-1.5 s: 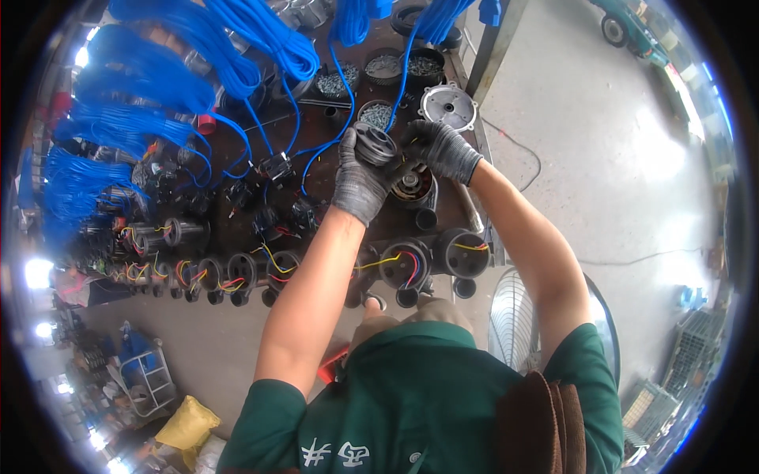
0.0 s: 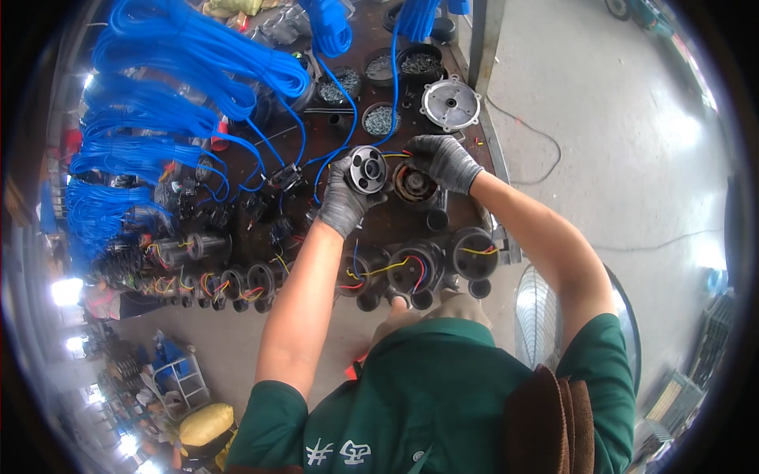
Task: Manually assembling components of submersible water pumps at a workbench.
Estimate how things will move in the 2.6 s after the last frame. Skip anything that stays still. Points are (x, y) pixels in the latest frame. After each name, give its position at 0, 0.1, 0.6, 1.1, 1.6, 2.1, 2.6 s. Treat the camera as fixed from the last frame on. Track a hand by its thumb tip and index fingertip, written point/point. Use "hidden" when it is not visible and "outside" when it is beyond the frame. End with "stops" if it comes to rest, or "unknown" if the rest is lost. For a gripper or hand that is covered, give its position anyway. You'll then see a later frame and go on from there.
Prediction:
round metal motor end cover: (366, 169) (367, 170) (383, 162) (411, 169) (418, 179) (416, 181) (412, 183)
red and yellow motor wires: (398, 153) (399, 153) (399, 157) (407, 158) (413, 169) (406, 165) (399, 160)
left hand: (347, 156)/(376, 154) (348, 155)/(376, 154) (383, 171)/(367, 134) (429, 195)/(396, 139) (417, 177)/(402, 149) (410, 162)/(403, 155) (407, 164)/(403, 155)
right hand: (410, 162)/(406, 148) (410, 162)/(405, 148) (403, 162)/(399, 152) (420, 164)/(408, 146) (426, 168)/(432, 157) (431, 167)/(428, 162) (415, 205)/(415, 154)

